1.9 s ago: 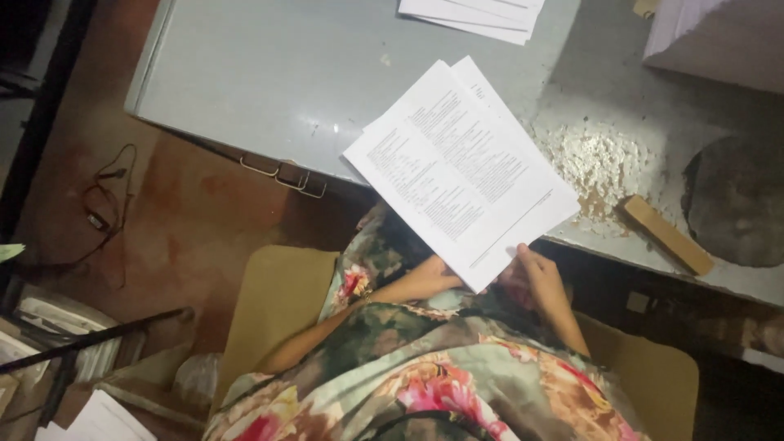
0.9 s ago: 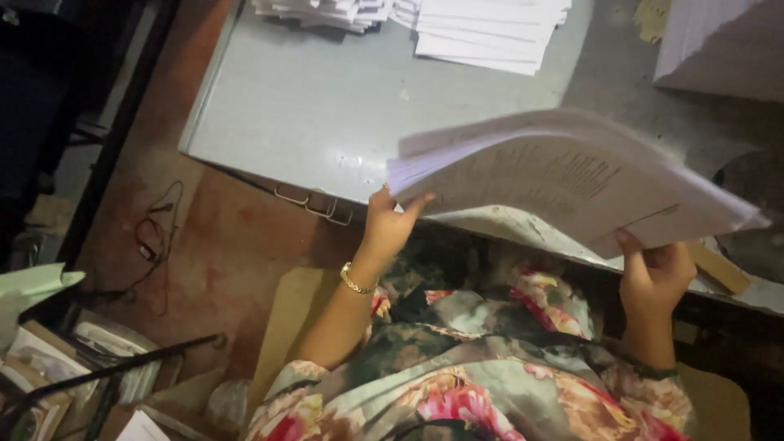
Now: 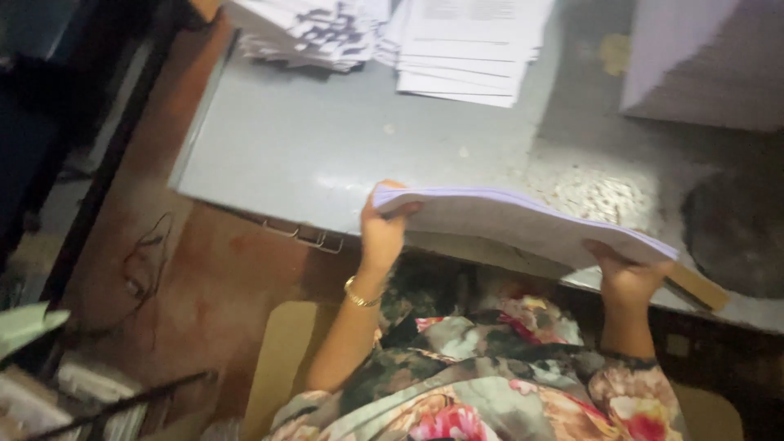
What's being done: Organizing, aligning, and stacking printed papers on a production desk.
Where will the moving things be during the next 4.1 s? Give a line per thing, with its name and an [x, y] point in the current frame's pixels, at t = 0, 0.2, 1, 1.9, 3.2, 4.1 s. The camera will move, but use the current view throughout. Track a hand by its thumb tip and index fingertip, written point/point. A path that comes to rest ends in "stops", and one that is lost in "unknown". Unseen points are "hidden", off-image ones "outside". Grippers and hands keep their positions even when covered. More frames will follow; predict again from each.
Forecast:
sheaf of printed papers: [524, 224] [517, 235] [514, 235] [488, 203] [469, 192] [462, 189]
flat wooden stick: [693, 285] [693, 285] [693, 285] [690, 288] [417, 230] [398, 225]
left hand: [420, 203]/[407, 194] [422, 212]/[409, 200] [405, 221]/[403, 216] [424, 261]/[419, 252] [405, 261]/[407, 252] [402, 254]/[405, 254]
right hand: [586, 237]/[626, 222] [589, 250]/[597, 234] [564, 248]/[581, 243] [655, 263]/[657, 244] [404, 248]/[385, 246] [393, 241]/[375, 237]

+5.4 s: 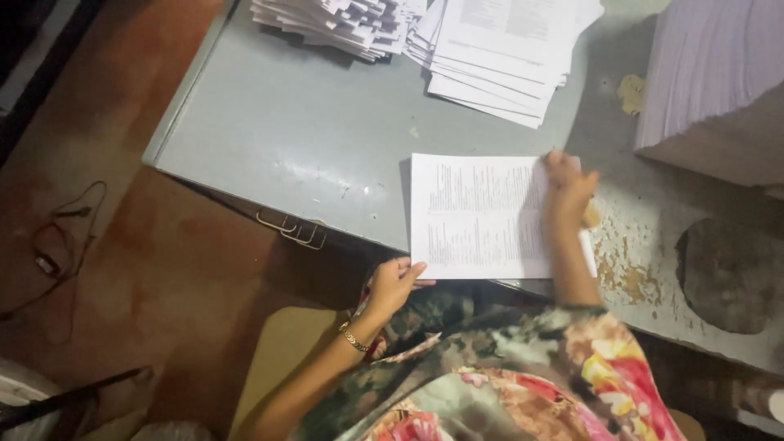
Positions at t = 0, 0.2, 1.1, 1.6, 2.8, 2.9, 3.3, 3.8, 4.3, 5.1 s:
sheaf of printed papers: [496, 217] [500, 218] [498, 212] [495, 210] [504, 281] [497, 292] [530, 276] [571, 263] [581, 271] [565, 264]
flat wooden stick: [584, 206] [517, 262] [479, 247] [447, 159] [689, 297] stops
left hand: [429, 263]/[425, 261] [425, 262]/[422, 259] [424, 263]/[427, 271] [425, 262]/[425, 273] [417, 315]/[417, 323] [420, 331]/[423, 332] [441, 277]/[440, 264] [473, 250]/[472, 249] [466, 242]/[476, 239] [448, 229]/[458, 226]
right hand: [553, 173]/[573, 178] [490, 240]/[472, 221] [450, 262]/[429, 257] [400, 157]/[392, 153] [614, 323]/[582, 349] [584, 320]/[556, 325] [590, 318]/[582, 309] [617, 289]/[633, 280] [623, 282]/[629, 277] [608, 284]/[608, 280]

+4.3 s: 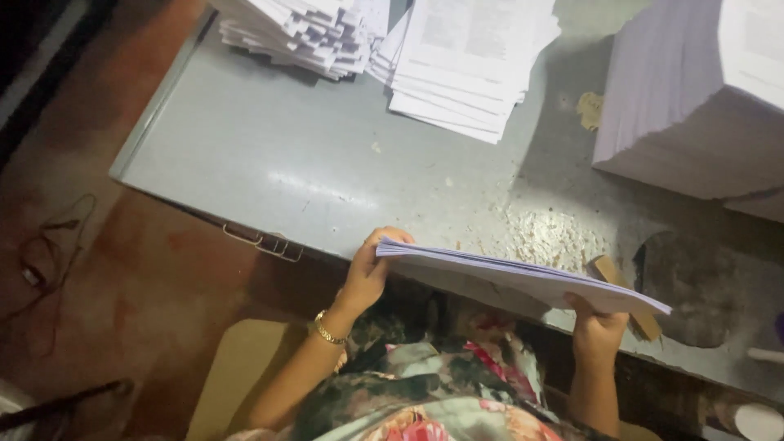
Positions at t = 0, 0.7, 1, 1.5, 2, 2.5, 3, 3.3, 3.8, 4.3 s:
sheaf of printed papers: [517, 279] [509, 273] [512, 266] [484, 323] [455, 248] [488, 268] [491, 273] [499, 279] [499, 322] [524, 295]
left hand: [391, 249]/[407, 247] [387, 238]/[400, 236] [395, 246]/[395, 231] [402, 304]/[397, 281] [387, 281]/[385, 271] [370, 277]/[405, 282] [437, 303]/[434, 297] [451, 319]/[453, 310] [379, 280]/[391, 285] [420, 287]/[414, 274]
right hand: [569, 291]/[576, 286] [558, 293]/[559, 290] [572, 310]/[573, 305] [541, 342]/[548, 345] [549, 271]/[520, 246] [509, 326]/[510, 304] [592, 349]/[549, 329] [527, 356]/[525, 341] [572, 360]/[560, 343] [569, 346]/[575, 333]

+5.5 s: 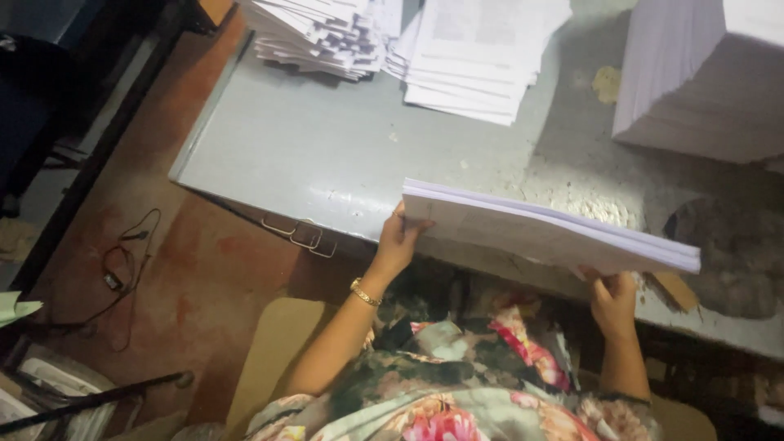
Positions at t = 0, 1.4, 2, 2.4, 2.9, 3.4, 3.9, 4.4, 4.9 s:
sheaf of printed papers: [545, 233] [525, 236] [494, 270] [498, 265] [498, 267] [500, 270] [724, 114] outside outside
left hand: [433, 219]/[423, 197] [415, 232]/[415, 217] [403, 262]/[406, 261] [405, 260]/[411, 259] [404, 263]/[410, 254] [419, 262]/[415, 245] [430, 189]/[441, 191] [434, 198]/[443, 205] [433, 197]/[441, 203]
right hand: [593, 272]/[594, 256] [588, 292]/[602, 304] [571, 314]/[559, 314] [572, 312]/[562, 310] [570, 316]/[560, 308] [571, 316]/[570, 296] [726, 258]/[735, 244] outside outside

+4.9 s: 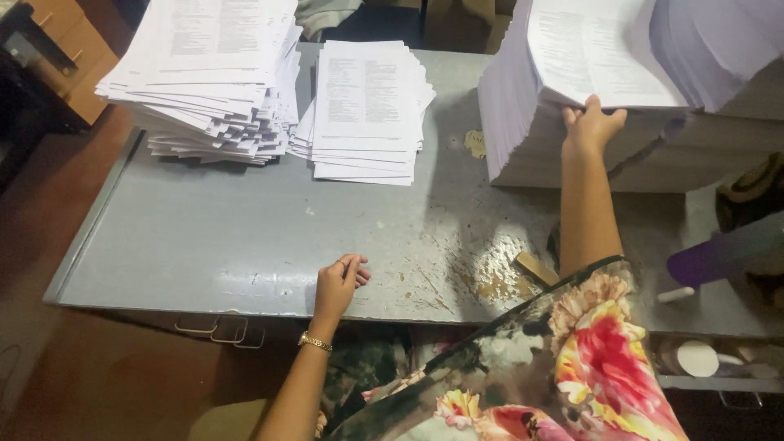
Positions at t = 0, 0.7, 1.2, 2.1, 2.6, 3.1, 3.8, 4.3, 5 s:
left hand: [359, 260]/[367, 264] [361, 259]/[369, 263] [363, 259]/[371, 264] [364, 257]/[372, 263] [364, 257]/[372, 262] [365, 257]/[373, 261] [474, 167]/[473, 153] [609, 88]/[584, 53] [572, 87]/[558, 60]
right hand: [593, 99]/[625, 111] [593, 100]/[623, 107] [594, 98]/[624, 105] [596, 100]/[627, 108] [604, 89]/[618, 106] [595, 98]/[591, 105] [720, 133]/[715, 123] [715, 131]/[692, 104] [642, 149]/[641, 129]

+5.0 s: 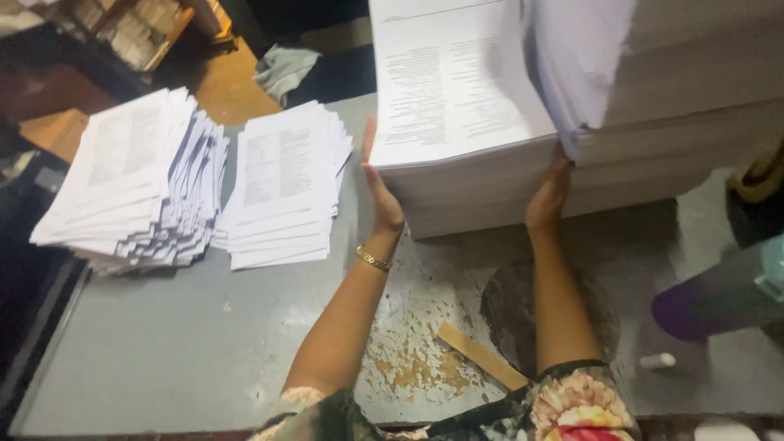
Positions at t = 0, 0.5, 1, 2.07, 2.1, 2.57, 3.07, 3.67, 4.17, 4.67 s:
sheaf of printed papers: hidden hidden hidden hidden hidden hidden hidden [240, 192] [256, 180] [285, 370]
left hand: [360, 158]/[366, 120] [351, 162]/[360, 116] [350, 169]/[370, 121] [358, 173]/[387, 148] [358, 173]/[387, 148] [366, 179]/[391, 153] [290, 254]/[289, 240] [233, 293]/[209, 271] [197, 286]/[190, 267] [193, 302]/[196, 291]
right hand: [563, 167]/[560, 141] [531, 160]/[553, 143] [541, 159]/[556, 131] [552, 149]/[535, 160] [551, 147]/[533, 165] [554, 158]/[547, 161] [527, 241]/[533, 234] [244, 282]/[237, 237] [269, 235]/[256, 226] [356, 427]/[329, 417]

